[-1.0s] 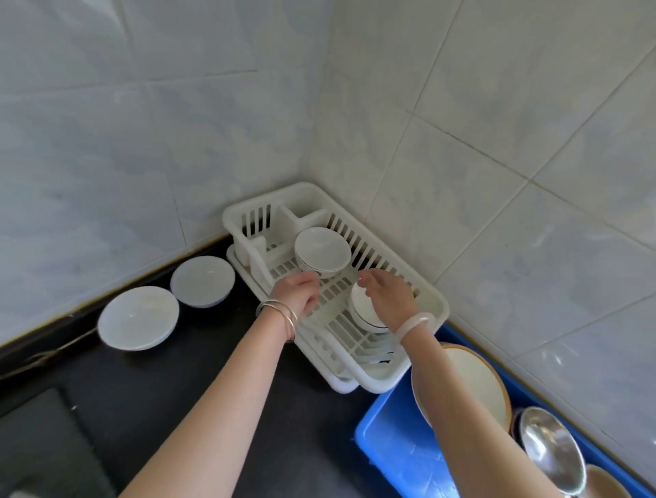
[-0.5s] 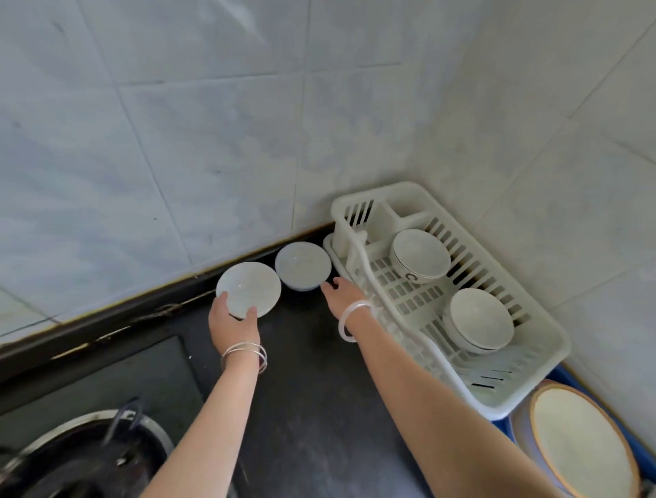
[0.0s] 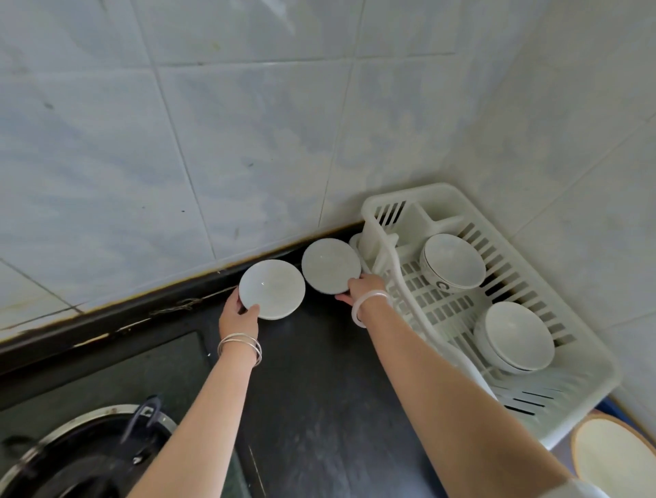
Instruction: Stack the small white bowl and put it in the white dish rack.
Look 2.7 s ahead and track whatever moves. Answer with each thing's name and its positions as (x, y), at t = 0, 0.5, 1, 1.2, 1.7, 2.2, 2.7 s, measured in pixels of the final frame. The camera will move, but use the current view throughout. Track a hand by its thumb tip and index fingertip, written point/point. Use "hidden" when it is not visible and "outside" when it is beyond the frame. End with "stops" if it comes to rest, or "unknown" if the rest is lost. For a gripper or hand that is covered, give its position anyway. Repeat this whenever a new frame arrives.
small white bowl: (272, 290) (271, 304) (273, 295) (287, 293) (445, 273) (473, 311) (460, 317)
small white bowl: (331, 266) (275, 278) (275, 285) (289, 286) (442, 266) (468, 305) (454, 312)
left hand: (257, 309)/(244, 288) (241, 289)/(242, 287) (248, 286)/(245, 282) (259, 285)/(257, 278) (409, 247)/(410, 242) (449, 277)/(440, 276) (440, 285)/(437, 281)
right hand: (347, 286)/(345, 275) (307, 278)/(306, 281) (300, 296)/(305, 278) (310, 301)/(309, 282) (451, 296)/(463, 277) (469, 333)/(483, 327) (457, 339)/(461, 336)

